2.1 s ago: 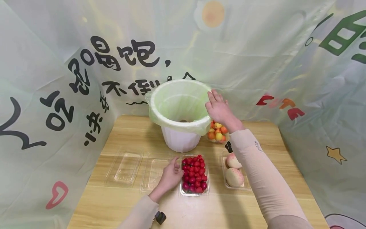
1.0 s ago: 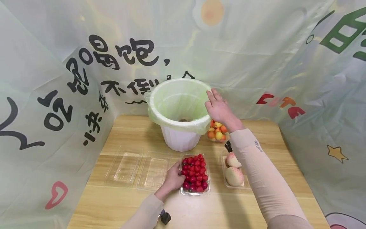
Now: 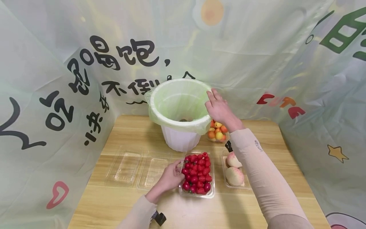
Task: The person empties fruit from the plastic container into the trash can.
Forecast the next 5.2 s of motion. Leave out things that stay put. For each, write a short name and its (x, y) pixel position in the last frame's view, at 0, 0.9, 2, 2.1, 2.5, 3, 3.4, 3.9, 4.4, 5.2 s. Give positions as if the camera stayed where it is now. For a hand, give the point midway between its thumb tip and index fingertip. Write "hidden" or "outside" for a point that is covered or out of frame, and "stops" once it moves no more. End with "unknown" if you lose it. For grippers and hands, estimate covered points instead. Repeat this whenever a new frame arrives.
clear plastic berry container: (197, 174) (192, 164) (188, 141) (187, 135) (183, 116) (180, 91) (178, 88) (176, 84) stops
pile of red cherries and berries: (197, 173) (192, 164) (188, 140) (187, 133) (183, 114) (180, 91) (178, 88) (176, 85) stops
left hand: (186, 169) (179, 157) (173, 131) (173, 127) (171, 109) (167, 87) (164, 84) (162, 80) stops

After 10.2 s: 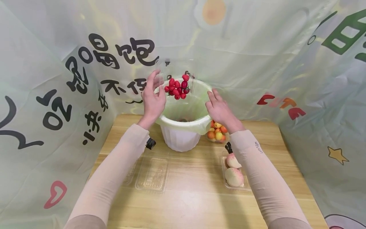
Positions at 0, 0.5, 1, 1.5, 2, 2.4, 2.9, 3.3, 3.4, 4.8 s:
clear plastic berry container: (176, 80) (176, 79) (177, 81) (176, 80) (178, 79) (177, 77) (175, 76) (172, 77) (172, 79) (184, 145)
pile of red cherries and berries: (178, 88) (177, 89) (177, 90) (177, 89) (178, 96) (180, 112) (187, 119) stops
left hand: (163, 78) (163, 78) (164, 80) (162, 80) (164, 79) (162, 76) (162, 78) (160, 80) (160, 82) (173, 142)

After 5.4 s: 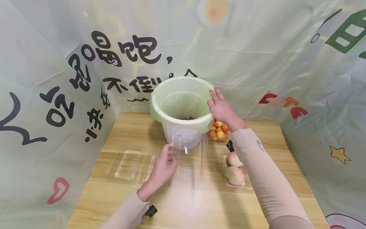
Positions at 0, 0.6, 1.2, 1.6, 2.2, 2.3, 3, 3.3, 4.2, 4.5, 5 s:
clear plastic berry container: (188, 155) (192, 169) (193, 174) stops
left hand: (178, 154) (182, 164) (184, 167) (185, 167) (177, 157) (171, 148) (158, 88) (162, 85) (166, 86) stops

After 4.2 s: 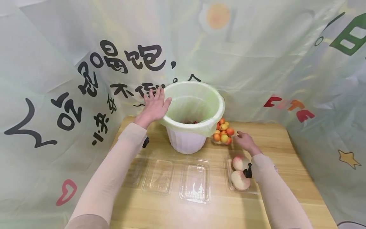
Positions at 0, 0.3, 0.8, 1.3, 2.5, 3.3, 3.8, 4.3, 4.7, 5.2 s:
clear plastic apricot container: (223, 135) (223, 135) (223, 135) (222, 135) (225, 131) (233, 122) (238, 113) (243, 105) (239, 96) (219, 88)
pile of orange and yellow apricots: (223, 132) (223, 132) (223, 132) (223, 132) (225, 129) (233, 119) (239, 111) (244, 103) (239, 93) (218, 85)
right hand: (240, 133) (239, 136) (239, 138) (238, 136) (239, 133) (250, 124) (256, 115) (262, 106) (259, 96) (238, 89)

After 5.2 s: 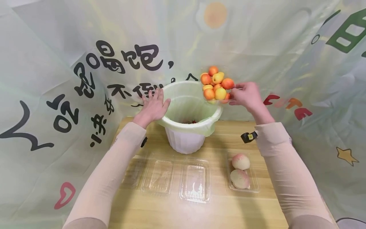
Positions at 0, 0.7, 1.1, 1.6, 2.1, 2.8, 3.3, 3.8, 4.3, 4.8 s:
clear plastic apricot container: (217, 87) (200, 80) (197, 78) (195, 77) (196, 75) (196, 76) (196, 76) (196, 75) stops
pile of orange and yellow apricots: (216, 85) (200, 80) (196, 80) (194, 87) (196, 80) (196, 81) (197, 85) (196, 87) stops
right hand: (236, 88) (219, 83) (216, 84) stops

